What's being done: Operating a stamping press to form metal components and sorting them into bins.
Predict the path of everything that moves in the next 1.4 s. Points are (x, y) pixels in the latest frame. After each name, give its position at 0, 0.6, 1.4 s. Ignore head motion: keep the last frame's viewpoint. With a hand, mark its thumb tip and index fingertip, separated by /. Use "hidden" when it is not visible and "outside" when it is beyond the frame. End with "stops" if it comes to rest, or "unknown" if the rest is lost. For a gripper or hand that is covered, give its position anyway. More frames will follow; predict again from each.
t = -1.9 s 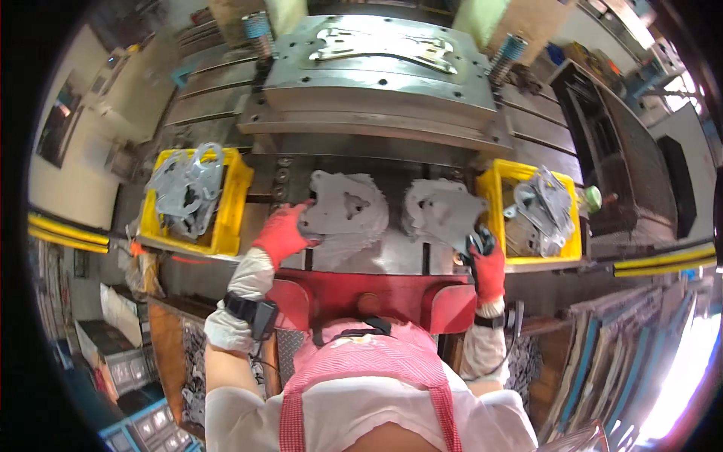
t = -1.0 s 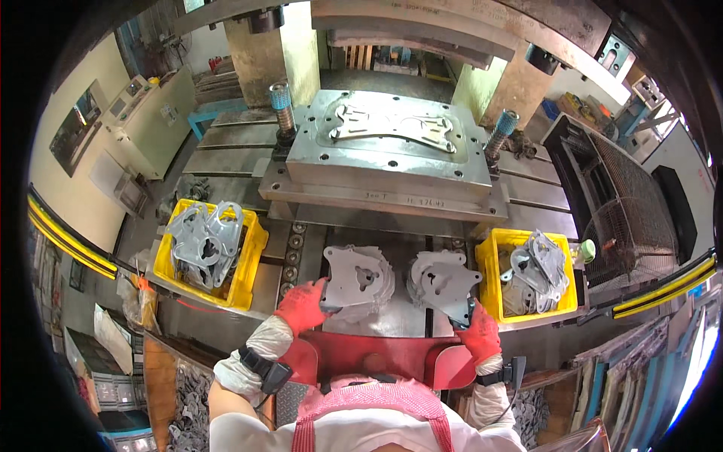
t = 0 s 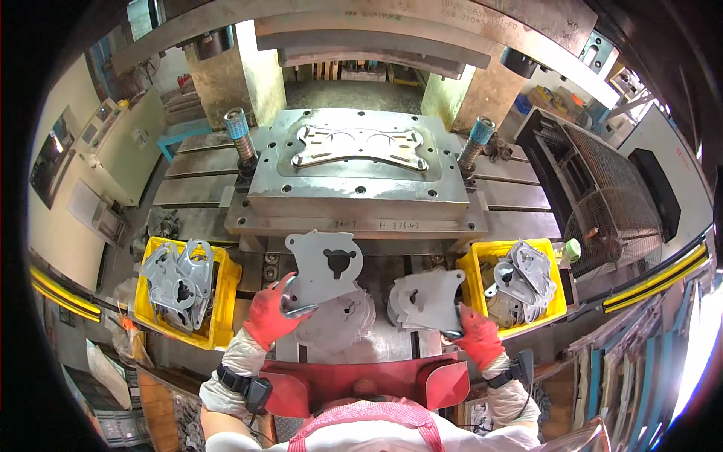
grey metal plate with cutout: (323, 267) (325, 133) (325, 136)
grey metal plate with cutout: (429, 299) (399, 134) (400, 141)
left hand: (312, 310)/(295, 268) (311, 166)/(298, 144) (313, 163)/(299, 142)
right hand: (450, 336)/(462, 304) (416, 163)/(425, 142) (413, 167)/(426, 149)

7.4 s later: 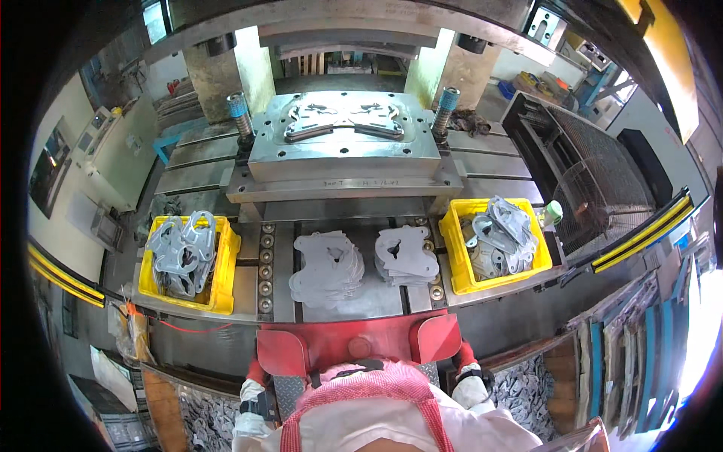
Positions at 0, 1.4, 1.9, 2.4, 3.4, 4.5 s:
grey metal plate with cutout: (313, 119) (296, 118) (200, 241) (234, 275) (152, 271) (153, 288)
grey metal plate with cutout: (375, 118) (384, 107) (519, 230) (512, 226) stops
left hand: (260, 354)/(258, 351) (250, 145)/(255, 142) (172, 293)/(173, 297) (210, 305)/(212, 295) (155, 291)/(159, 289) (159, 313)/(152, 305)

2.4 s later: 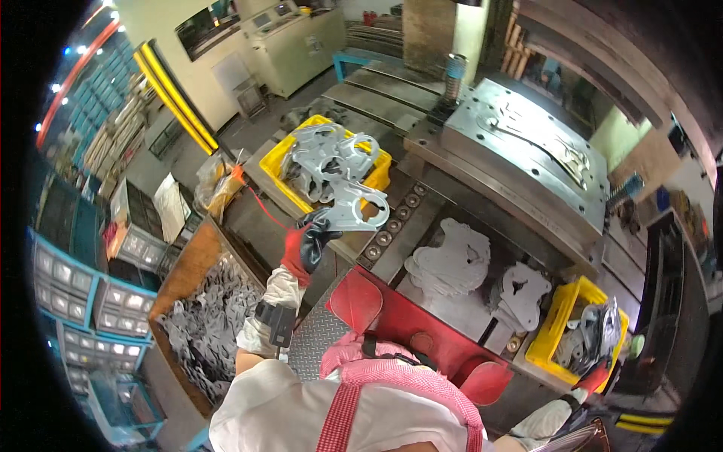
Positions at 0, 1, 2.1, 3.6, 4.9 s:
grey metal plate with cutout: (355, 208) (269, 157) (260, 171) (268, 153) (237, 289)
yellow plastic bin: (325, 169) (325, 169) (325, 169) (325, 169) (265, 267)
pile of stamped metal parts: (328, 162) (328, 162) (328, 162) (328, 162) (278, 258)
left hand: (318, 221)/(325, 213) (262, 175)/(266, 175) (253, 195)/(251, 184) (290, 194)/(303, 174) (229, 285)/(231, 286)
right hand: (604, 357)/(602, 359) (564, 378)/(573, 375) (501, 403)/(506, 397) (358, 239)/(372, 230) (337, 220)/(339, 221)

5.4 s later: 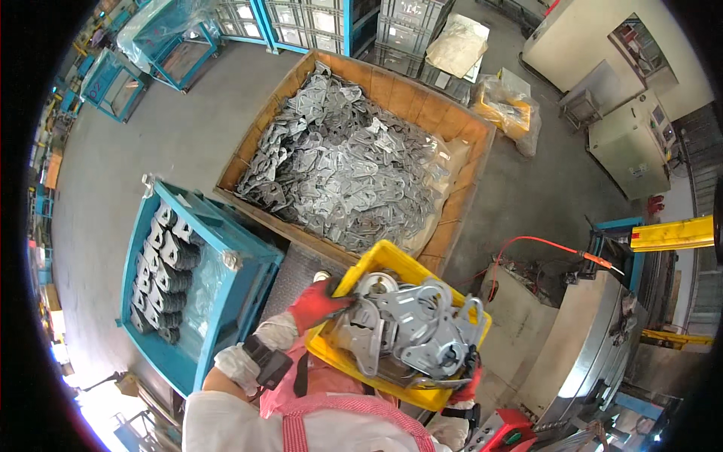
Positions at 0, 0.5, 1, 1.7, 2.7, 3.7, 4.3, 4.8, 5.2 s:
grey metal plate with cutout: (361, 333) (311, 249) hidden hidden hidden hidden hidden hidden hidden
yellow plastic bin: (399, 328) (344, 260) (352, 215) (349, 216) (347, 198) (362, 222) (534, 371) (583, 342) (579, 336)
pile of stamped metal parts: (412, 328) (350, 256) (359, 197) (355, 202) (368, 141) hidden hidden hidden hidden
left hand: (349, 300)/(340, 288) (296, 240)/(295, 239) (320, 189)/(322, 192) (320, 185)/(323, 189) (305, 172)/(311, 165) (307, 212)/(312, 190) (532, 369)/(535, 364) (584, 313)/(590, 305) (610, 319)/(610, 310)
right hand: (473, 354)/(468, 350) (404, 261)/(402, 260) (398, 201)/(394, 205) (392, 207)/(388, 207) (403, 186)/(405, 184) (434, 417)/(437, 405) outside outside outside

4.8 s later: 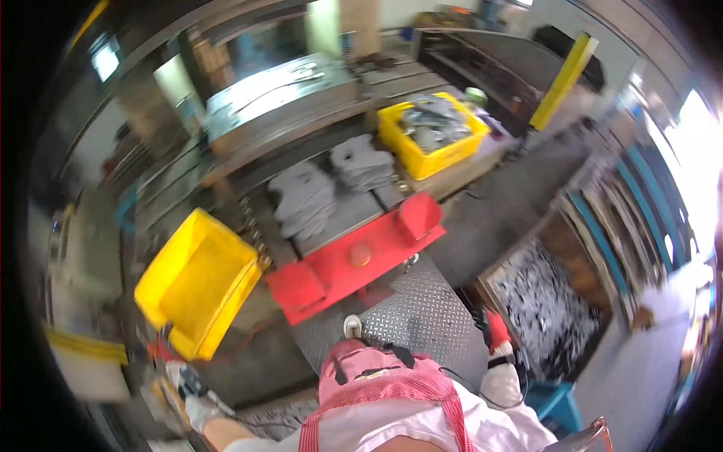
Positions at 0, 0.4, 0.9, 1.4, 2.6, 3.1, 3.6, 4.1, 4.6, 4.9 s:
grey metal plate with cutout: (433, 111) (433, 111) (433, 111) (432, 120) (528, 205) (563, 302) hidden hidden hidden hidden
yellow plastic bin: (198, 284) (205, 261) (216, 250) stops
yellow plastic bin: (433, 134) (433, 134) (433, 134) (444, 136) (526, 218) (554, 315) (546, 324) (539, 325) (563, 313) (550, 322)
pile of stamped metal parts: (434, 122) (434, 122) (434, 122) (447, 130) (529, 215) (556, 314) (554, 313) (542, 318) (565, 305) (550, 314)
left hand: (183, 365)/(176, 364) (164, 282)/(163, 280) (337, 180)/(324, 157) (405, 147)/(408, 151) (502, 182)/(500, 179) (541, 286)/(538, 288) (543, 296)/(542, 299) (539, 299)/(537, 303) (560, 288)/(557, 291) (548, 295)/(546, 299)
right hand: (482, 312)/(481, 306) (475, 296)/(474, 295) (519, 183)/(520, 176) (474, 122)/(476, 125) (543, 255)/(544, 261) (566, 342)/(563, 348) (562, 339)/(558, 340) (550, 342)/(545, 341) (580, 330)/(578, 330) (564, 338)/(560, 337)

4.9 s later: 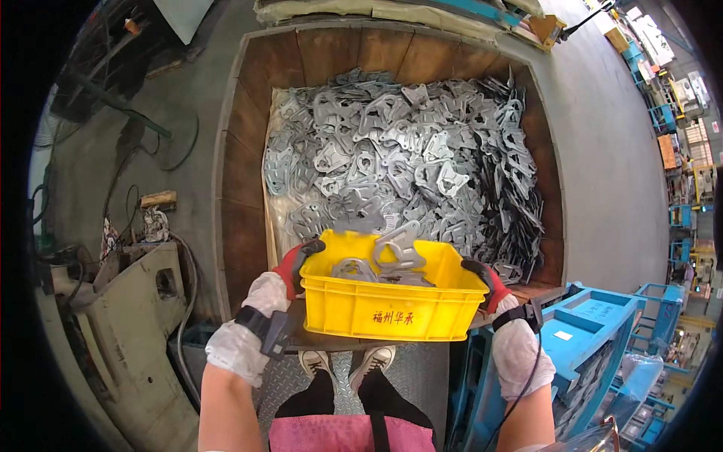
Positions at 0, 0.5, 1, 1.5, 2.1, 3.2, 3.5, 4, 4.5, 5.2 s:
yellow plastic bin: (391, 288) (415, 311) (427, 361) outside hidden hidden hidden hidden hidden hidden
pile of stamped metal parts: (381, 254) (415, 219) hidden hidden hidden hidden hidden hidden hidden hidden
left hand: (322, 247)/(332, 248) (331, 264)/(335, 264) (326, 307)/(338, 294) (274, 413)/(284, 396) unknown
right hand: (467, 265)/(457, 264) (489, 289)/(479, 290) (519, 345)/(505, 341) (502, 438)/(489, 429) unknown

